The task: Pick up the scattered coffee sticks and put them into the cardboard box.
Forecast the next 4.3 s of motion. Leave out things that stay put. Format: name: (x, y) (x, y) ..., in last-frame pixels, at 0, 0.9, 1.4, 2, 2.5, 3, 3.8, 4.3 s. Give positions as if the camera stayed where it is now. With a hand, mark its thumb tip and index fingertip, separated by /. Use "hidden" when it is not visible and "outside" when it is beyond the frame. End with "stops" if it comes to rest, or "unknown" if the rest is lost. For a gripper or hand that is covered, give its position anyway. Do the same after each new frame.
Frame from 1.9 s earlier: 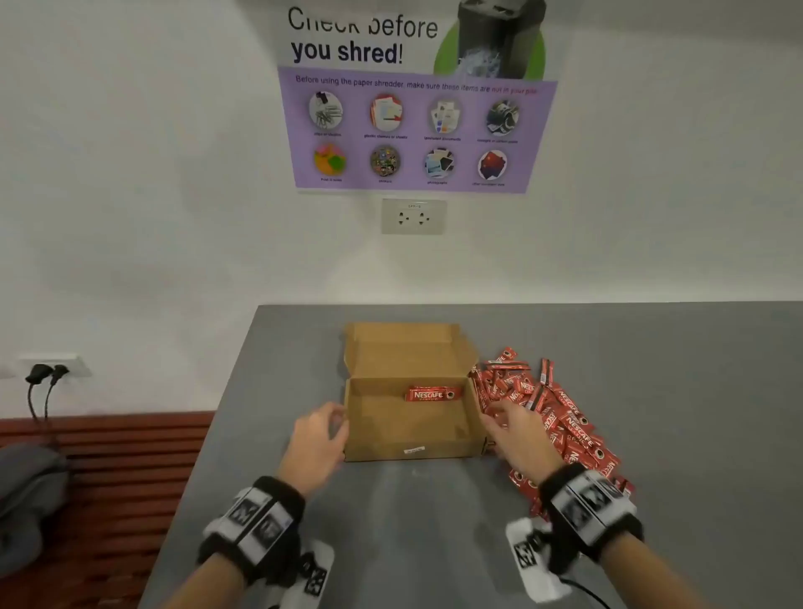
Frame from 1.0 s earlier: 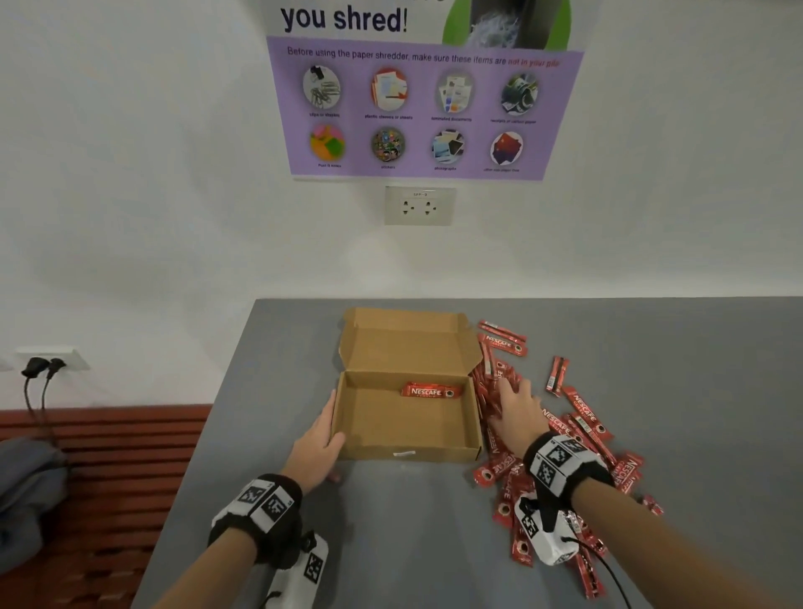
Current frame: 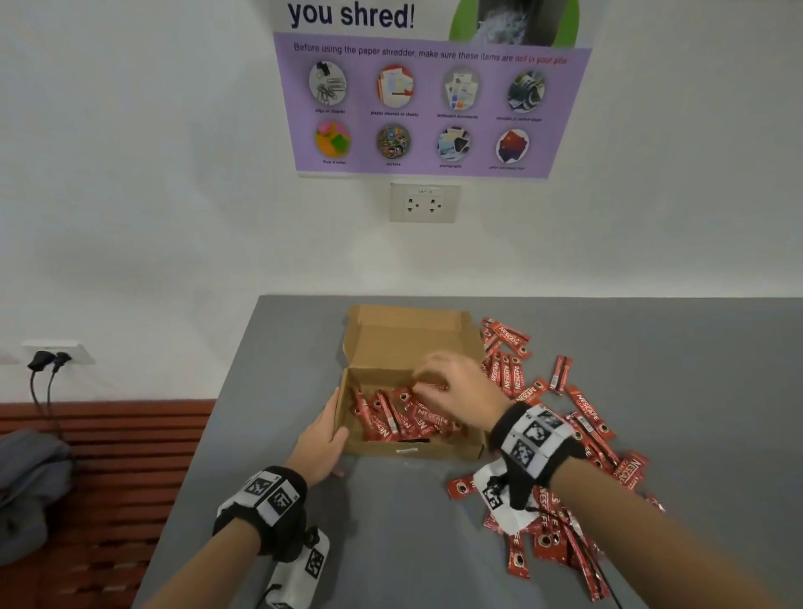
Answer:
bunch of red coffee sticks: (504, 370) (490, 363) (414, 371) (423, 399) (423, 399) (423, 399) hidden hidden
bunch of red coffee sticks: hidden hidden (491, 345) (492, 336) (486, 346) (447, 342) (406, 400) (406, 400)
right hand: (416, 386)/(412, 375) (491, 373)/(495, 363) (414, 388)/(410, 375) (468, 361)/(490, 319) (482, 360)/(486, 351) (444, 363)/(445, 355) (515, 342)/(510, 347) (486, 350)/(499, 344)

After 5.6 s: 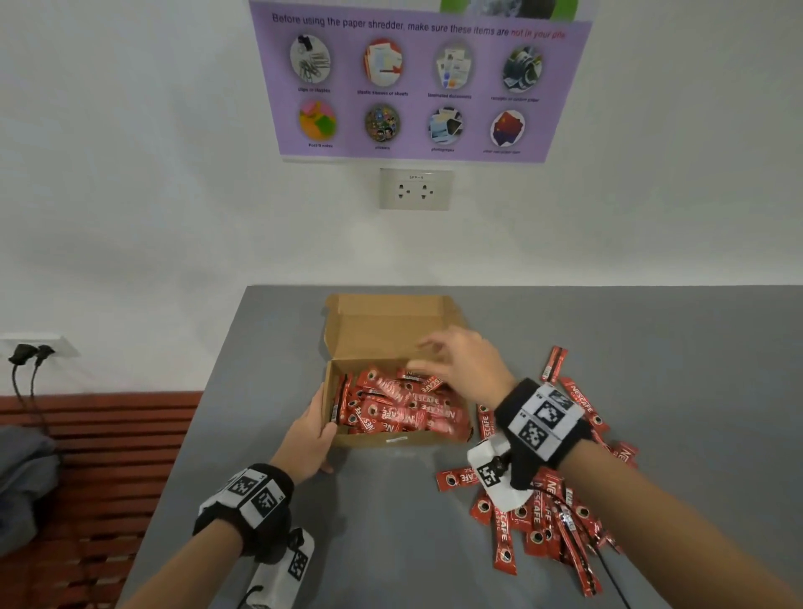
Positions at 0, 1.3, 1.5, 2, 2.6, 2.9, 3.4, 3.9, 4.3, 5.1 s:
red coffee stick: hidden hidden hidden (465, 356) (465, 354) (465, 352) (415, 384) hidden hidden hidden
bunch of red coffee sticks: hidden (490, 496) (490, 496) (490, 496) (490, 496) (490, 496) (490, 496) (490, 496) (477, 494) (400, 395)
right hand: (409, 364)/(416, 348) (462, 317)/(462, 316) (472, 352)/(472, 344) (473, 366)/(465, 371) (451, 362)/(464, 368) (457, 362)/(465, 364) (416, 385)/(423, 377) (492, 547)/(473, 421) (483, 537)/(445, 466) (397, 405)/(395, 388)

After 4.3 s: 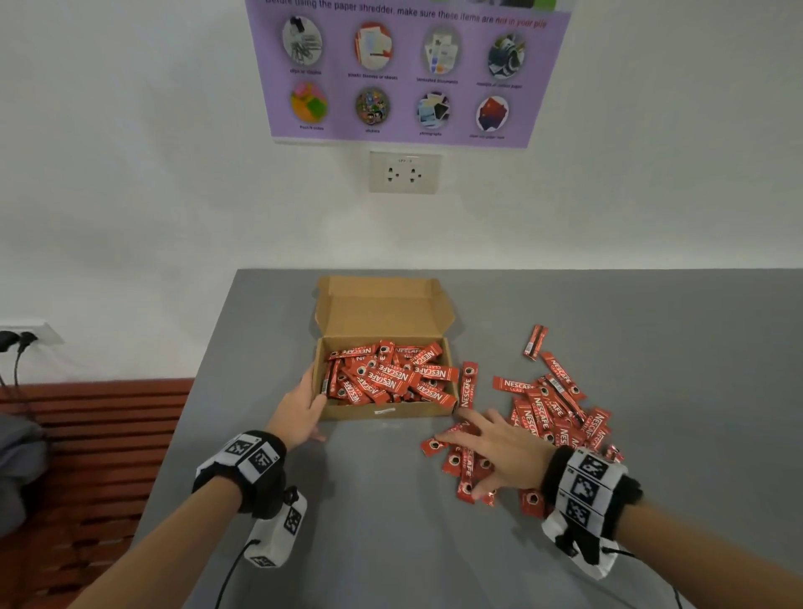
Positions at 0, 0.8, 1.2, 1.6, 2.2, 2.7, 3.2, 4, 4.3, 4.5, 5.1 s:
bunch of red coffee sticks: (464, 458) (391, 368) (382, 374) hidden hidden hidden hidden hidden hidden hidden hidden
bunch of red coffee sticks: (552, 414) (552, 414) (552, 414) (530, 400) (470, 319) (377, 371) (381, 374) (381, 374) (381, 374) hidden hidden
red coffee stick: hidden hidden hidden hidden hidden (382, 471) (378, 503) (426, 402) hidden hidden hidden
bunch of red coffee sticks: hidden hidden hidden hidden (533, 504) (533, 504) (533, 504) (533, 504) (533, 504) (533, 504) (499, 436)
left hand: (326, 391)/(321, 355) (324, 393)/(321, 357) (324, 392)/(321, 359) (323, 394)/(319, 360) (324, 394)/(321, 358) (323, 395)/(321, 374) (325, 394)/(325, 379) stops
right hand: (470, 494)/(435, 432) (389, 374)/(387, 359) (507, 397)/(541, 351) (492, 405)/(520, 371) (464, 336)/(468, 322) (396, 393)/(381, 366) (405, 507)/(358, 489) (436, 473)/(418, 452) (471, 445)/(461, 438) (509, 498)/(523, 449) (482, 428)/(484, 434)

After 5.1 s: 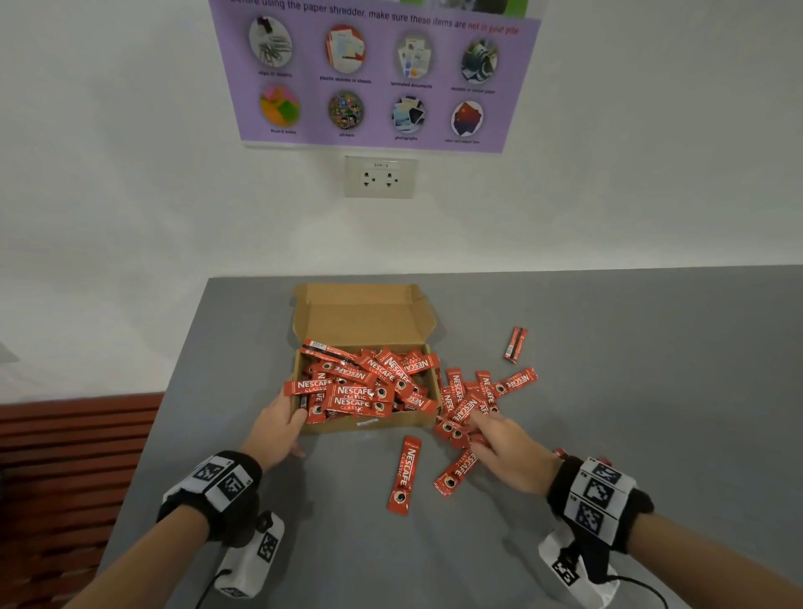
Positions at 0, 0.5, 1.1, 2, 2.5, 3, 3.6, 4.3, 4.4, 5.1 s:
bunch of red coffee sticks: (483, 446) (447, 466) (378, 492) (380, 394) (380, 394) (380, 394) hidden hidden hidden hidden
bunch of red coffee sticks: hidden hidden hidden hidden (551, 473) (490, 433) (460, 418) hidden hidden hidden
small bunch of red coffee sticks: hidden hidden hidden hidden (414, 462) (414, 462) (414, 462) (404, 464) (397, 461) (500, 380)
right hand: (466, 436)/(468, 442) (455, 481)/(450, 455) (395, 470)/(371, 460) (396, 373)/(395, 328) (548, 460)/(569, 429) (485, 442)/(485, 428) (490, 455)/(455, 404) (412, 474)/(401, 444) (411, 471)/(404, 444) (490, 361)/(490, 379)

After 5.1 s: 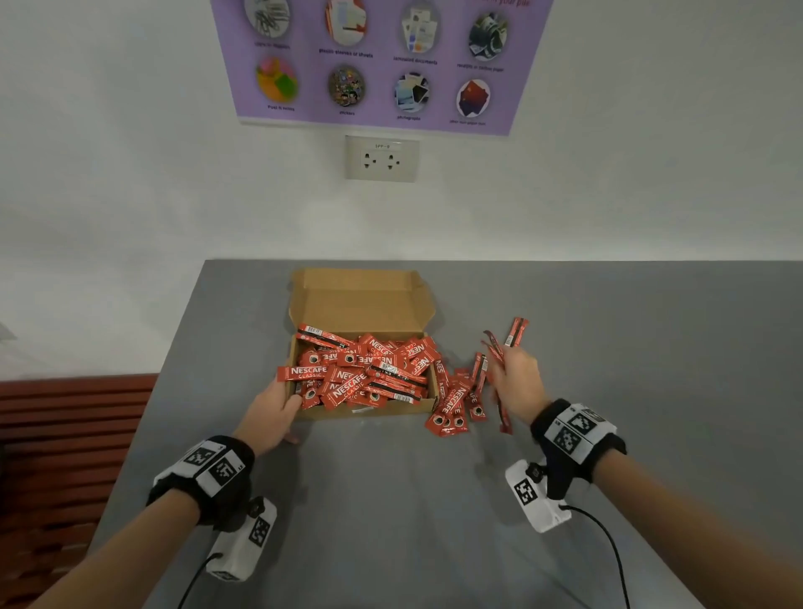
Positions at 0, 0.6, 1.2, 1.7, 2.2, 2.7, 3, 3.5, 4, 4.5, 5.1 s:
bunch of red coffee sticks: (457, 399) (454, 398) (468, 360) (345, 347) (354, 367) (354, 367) (354, 367) hidden hidden hidden hidden
red coffee stick: (516, 333) (516, 333) (516, 333) (516, 333) (516, 333) (516, 333) (507, 328) (489, 316) hidden hidden hidden
red coffee stick: hidden hidden hidden hidden (243, 355) (243, 355) (243, 355) (243, 355) (256, 363) (249, 324) (339, 309)
small bunch of red coffee sticks: hidden hidden hidden hidden hidden hidden hidden hidden (337, 440) (376, 324) (363, 290)
red coffee stick: hidden hidden hidden hidden (344, 418) (344, 418) (344, 418) (344, 418) (335, 449) (408, 437) (408, 437)
left hand: (299, 391)/(301, 389) (299, 391)/(302, 386) (299, 391)/(301, 388) (298, 392)/(301, 385) (300, 391)/(304, 389) (299, 390)/(303, 390) (299, 390)/(304, 388) (292, 398)/(298, 390) (254, 367)/(264, 350) (258, 327)/(251, 326) (324, 314)/(338, 296)
right hand: (488, 351)/(488, 369) (432, 391)/(462, 380) (458, 353)/(470, 359) (342, 363)/(360, 355) (362, 337)/(365, 321) (491, 372)/(497, 370) (502, 320)/(518, 330) (493, 328)/(494, 328) (371, 449)/(351, 438) (378, 343)/(370, 337) (368, 313)/(364, 302)

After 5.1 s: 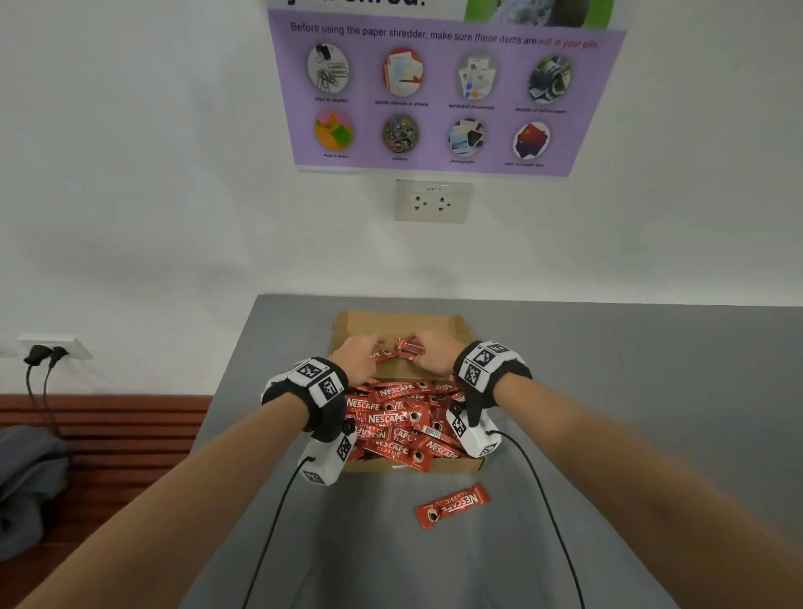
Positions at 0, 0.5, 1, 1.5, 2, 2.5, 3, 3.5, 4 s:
red coffee stick: (383, 354) (381, 357) (370, 364) (370, 364) (370, 364) (370, 364) (370, 364) hidden hidden
small bunch of red coffee sticks: (410, 348) (439, 375) stops
red coffee stick: (453, 505) (453, 505) (447, 524) (420, 362) (428, 371) (428, 371) (428, 371) hidden hidden
left hand: (367, 358)/(383, 338) (372, 369)/(388, 349) (406, 455)/(424, 399) (395, 447)/(403, 381) (416, 461)/(437, 397) (419, 463)/(436, 421) (423, 434)/(433, 396) (422, 341)/(422, 325) (420, 367)/(420, 335)
right hand: (413, 358)/(408, 345) (417, 407)/(406, 400) (455, 520)/(447, 508) (424, 368)/(424, 359) (476, 409)/(482, 388) (470, 446)/(479, 414) (472, 433)/(483, 406) (463, 424)/(465, 397) (450, 446)/(449, 404)

